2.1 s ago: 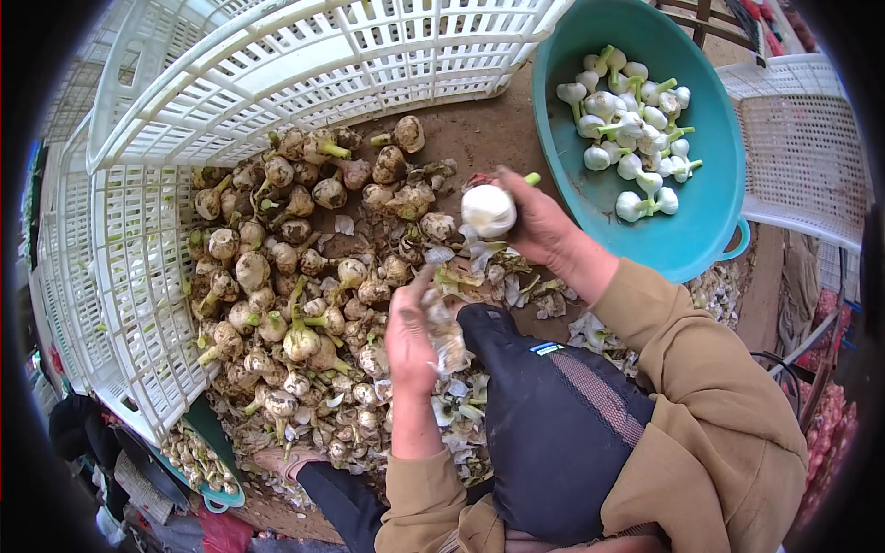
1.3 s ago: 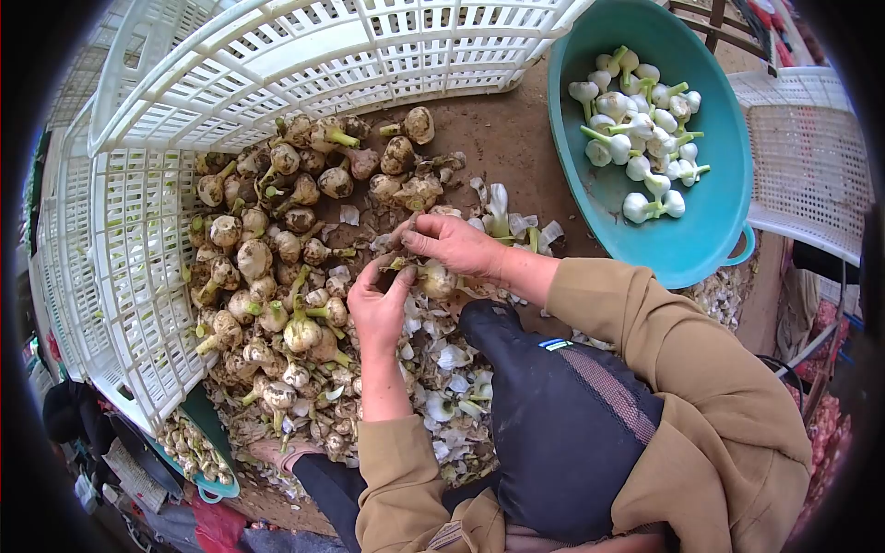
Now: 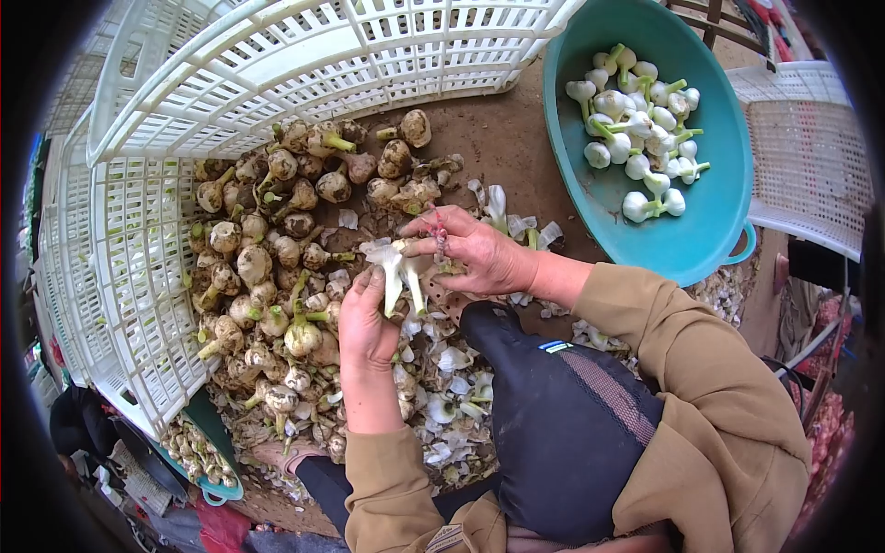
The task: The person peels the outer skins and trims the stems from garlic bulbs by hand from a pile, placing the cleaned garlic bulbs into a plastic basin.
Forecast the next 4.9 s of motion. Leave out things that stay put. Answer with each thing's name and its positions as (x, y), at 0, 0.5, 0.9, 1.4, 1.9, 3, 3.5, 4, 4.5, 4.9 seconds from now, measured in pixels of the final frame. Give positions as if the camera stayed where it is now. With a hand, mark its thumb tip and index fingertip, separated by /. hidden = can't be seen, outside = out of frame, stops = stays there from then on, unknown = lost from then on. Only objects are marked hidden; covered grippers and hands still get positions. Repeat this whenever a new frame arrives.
garlic bulb with green stem: (411, 257) (432, 189) (419, 232) (453, 192) (444, 239) (679, 169) stops
garlic bulb with green stem: hidden hidden hidden hidden hidden (412, 285) (419, 279) (426, 271) (402, 262) (452, 175)
small knife with red cord: (440, 241) (471, 141) (434, 191) hidden hidden hidden (438, 234) (435, 241) (431, 249) (446, 210)
left hand: (376, 266)/(385, 258) (443, 296)/(442, 284) (420, 258)/(407, 246) (462, 331)/(456, 323) (442, 261)/(436, 255) (430, 287)/(399, 258) (403, 287)/(364, 257) (390, 300)/(396, 280) (366, 275)/(375, 264) (422, 295)/(434, 284)
right hand: (439, 280)/(408, 251) (456, 166)/(448, 164) (435, 238)/(428, 234) (481, 158)/(467, 182) (446, 209)/(436, 228) (412, 234)/(399, 243) (419, 268)/(412, 236) (421, 264)/(426, 270) (432, 301)/(402, 276) (482, 148)/(470, 148)

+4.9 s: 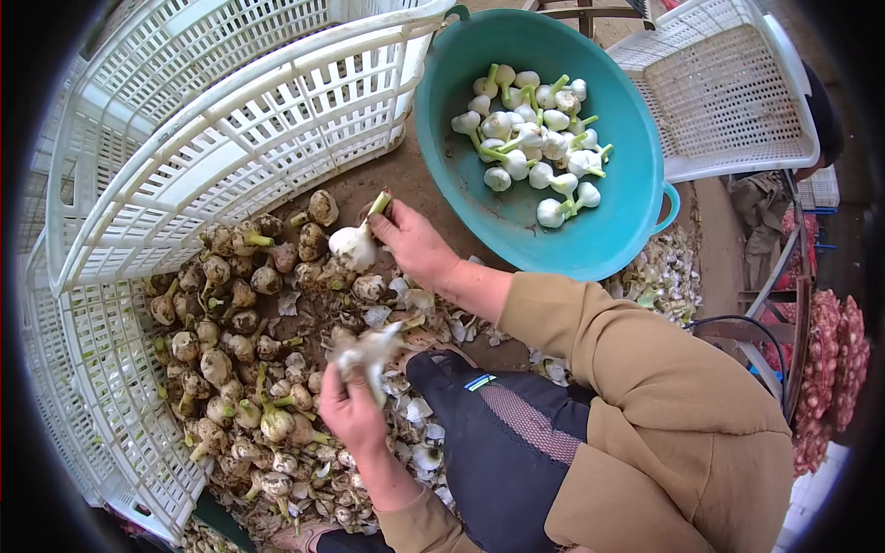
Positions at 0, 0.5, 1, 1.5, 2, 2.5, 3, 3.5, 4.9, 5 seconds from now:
garlic bulb with green stem: (353, 247) (348, 297) (372, 263) (530, 215) (590, 123) hidden hidden hidden hidden hidden
garlic bulb with green stem: hidden (567, 100) (567, 100) (567, 100) (567, 100) (561, 99) (547, 104) hidden hidden hidden
small knife with red cord: (349, 283) (353, 235) (440, 206) (523, 183) hidden hidden hidden hidden hidden hidden
left hand: (353, 361)/(362, 349) (352, 322)/(338, 310) (365, 386)/(357, 377) (403, 367)/(389, 360) (384, 416)/(381, 414) (401, 395)/(395, 391) (408, 417)/(401, 418) outside outside outside
right hand: (370, 216)/(362, 218) (356, 283)/(347, 270) (377, 217)/(377, 246) (562, 168)/(524, 191) (585, 113)/(590, 116) (553, 105)/(578, 90) (553, 105)/(545, 104) unknown

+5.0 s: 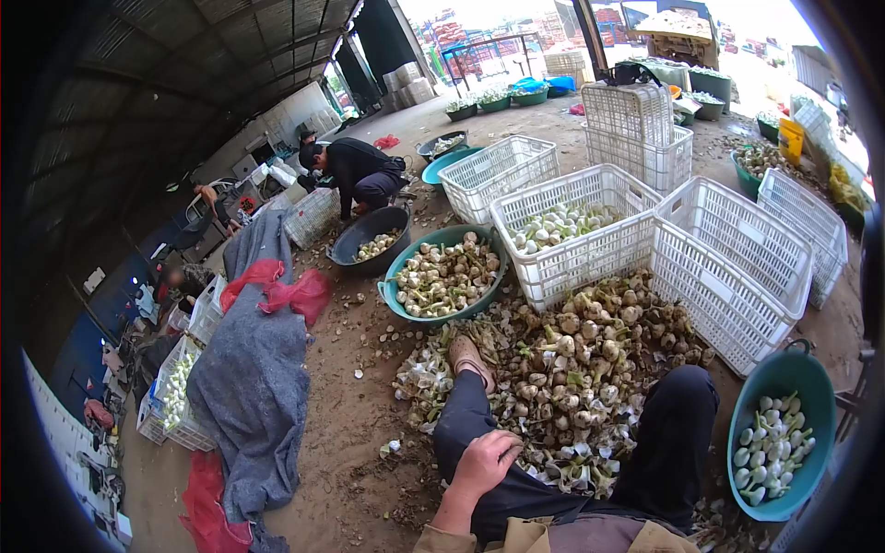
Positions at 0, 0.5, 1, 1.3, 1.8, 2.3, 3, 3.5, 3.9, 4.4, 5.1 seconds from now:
large garlic bulb with green stem: hidden hidden hidden hidden (671, 358) (702, 344) (688, 364) (689, 351) (719, 341) (710, 351) (713, 344)
small knife with red cord: hidden hidden hidden hidden hidden hidden (699, 356) (701, 360) (733, 349) stops
left hand: (519, 450)/(518, 441) (522, 447)/(520, 439) (588, 409)/(588, 404) (621, 360)/(617, 339) (672, 365)/(660, 356) (700, 351)/(690, 346) (674, 357)/(673, 356) (671, 351)/(673, 354) (696, 366)/(696, 365) (701, 376)/(696, 352) (700, 359)/(699, 354)
right hand: (770, 18)/outside (747, 47)/(717, 12) (786, 196)/(774, 179) (754, 285)/(750, 284) (696, 347)/(690, 345) (715, 355)/(709, 352) (683, 375)/(690, 355) (689, 367)/(691, 359) (725, 346)/(724, 346) (715, 352)/(715, 352) (710, 355)/(716, 350)

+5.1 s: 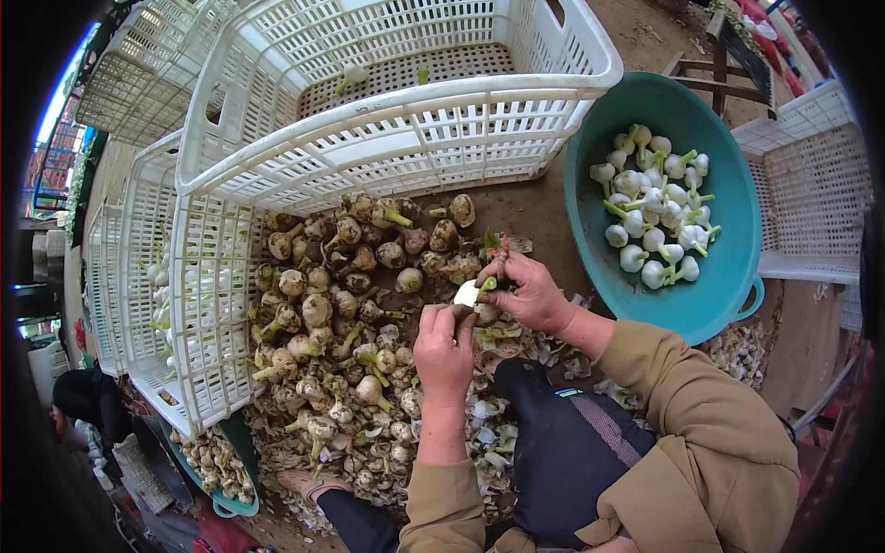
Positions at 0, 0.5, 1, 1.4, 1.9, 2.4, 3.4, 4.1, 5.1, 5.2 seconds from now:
large garlic bulb with green stem: (473, 299) (501, 236) (477, 327) (476, 328) (465, 332) (467, 297) hidden hidden hidden hidden
small garlic bulb with green stem: (409, 281) (409, 281) (409, 281) (409, 281) (409, 281) (409, 281) (409, 281) (410, 278) (459, 324) (464, 327)
small knife with red cord: (502, 252) hidden hidden hidden hidden (496, 286) (543, 281) (488, 269) hidden hidden
left hand: (472, 317)/(462, 312) (470, 370)/(463, 344) (450, 317)/(455, 302) (457, 329)/(434, 293) (418, 322)/(432, 315) (465, 298)/(441, 284) (535, 448)/(539, 433) (410, 273)/(404, 271) (423, 318)/(410, 300) (425, 323)/(409, 307)
right hand: (483, 298)/(485, 277) (518, 234)/(521, 241) (480, 292)/(479, 306) (488, 300)/(492, 309) (476, 299)/(483, 315) (492, 298)/(484, 294) (554, 256)/(530, 266) (476, 293)/(473, 280) (467, 294)/(455, 321) (463, 305)/(461, 323)

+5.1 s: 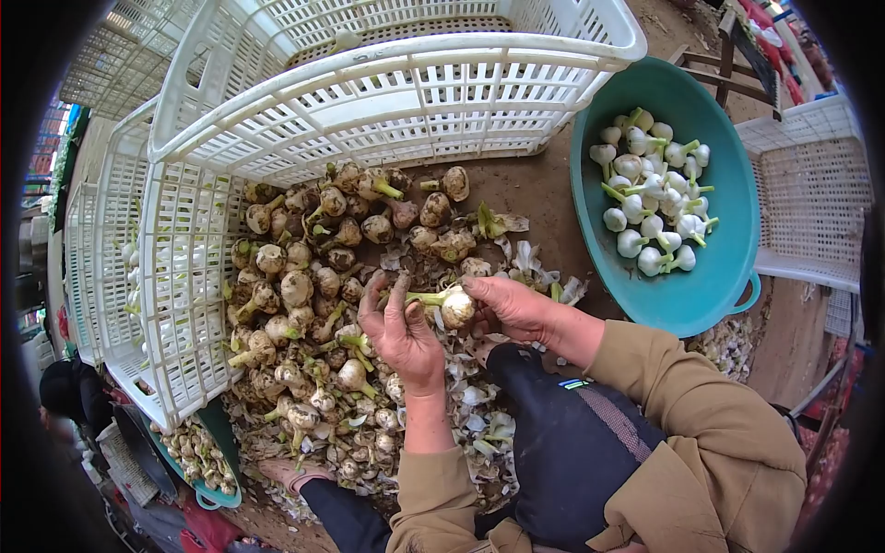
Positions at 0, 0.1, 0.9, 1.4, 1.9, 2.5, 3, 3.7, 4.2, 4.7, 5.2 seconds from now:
small garlic bulb with green stem: (456, 306) (460, 309) (482, 255) (472, 297) (478, 296) (491, 285) (496, 307) (496, 309) (506, 282) (503, 280) (499, 293)
small knife with red cord: hidden hidden hidden (470, 240) (481, 234) (493, 228) (481, 252) (476, 263) hidden hidden hidden
left hand: (418, 299)/(403, 278) (421, 305)/(403, 287) (460, 305)/(458, 289) (459, 300)/(452, 282) (464, 318)/(457, 322) (458, 314)/(451, 312) (475, 328)/(481, 330) (489, 329)/(473, 314) (504, 342)/(491, 321) (506, 331)/(497, 324) (503, 326)/(494, 324)
right hand: (467, 272)/(451, 302) (461, 285)/(457, 305) (504, 256)/(478, 228) (470, 303)/(459, 270) (480, 278)/(466, 267) (509, 262)/(490, 264) (501, 290)/(479, 287) (493, 289)/(468, 288) (505, 242)/(492, 248) (507, 240)/(492, 246) (501, 256)/(484, 264)

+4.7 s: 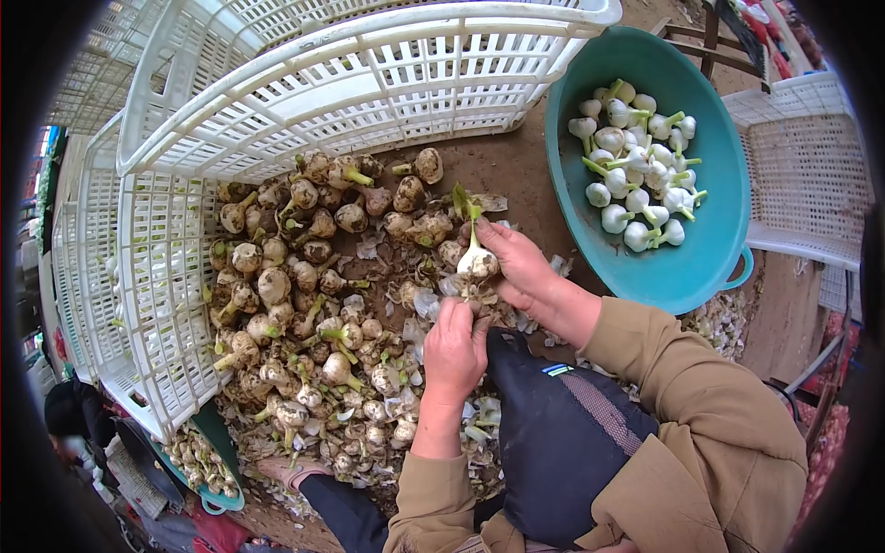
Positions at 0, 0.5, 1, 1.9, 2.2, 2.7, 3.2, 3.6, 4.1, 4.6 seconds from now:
small garlic bulb with green stem: (477, 264) (476, 277) (65, 295) hidden hidden hidden hidden hidden hidden hidden
garlic bulb with green stem: hidden hidden hidden (420, 314) (428, 320) (433, 296) (423, 289) (437, 235) (434, 268) (476, 222)
small knife with red cord: hidden hidden hidden (425, 270) (429, 269) (436, 268) (443, 267) (448, 249) (456, 224) hidden
left hand: (483, 317)/(474, 311) (480, 313)/(470, 311) (418, 328)/(410, 338) (416, 324)/(403, 302) (418, 336)/(407, 304) (422, 321)/(411, 292) (385, 311)/(387, 302) (431, 324)/(439, 314) (434, 292)/(422, 283) (471, 341)/(462, 338)
right hand: (480, 222)/(465, 229) (476, 239)/(459, 248) (161, 209)/(158, 226) (412, 287)/(403, 287) (442, 254)/(432, 257) (430, 302)/(420, 275) (445, 309)/(422, 281) (451, 212)/(451, 212) (444, 276)/(444, 257) (487, 189)/(471, 206)

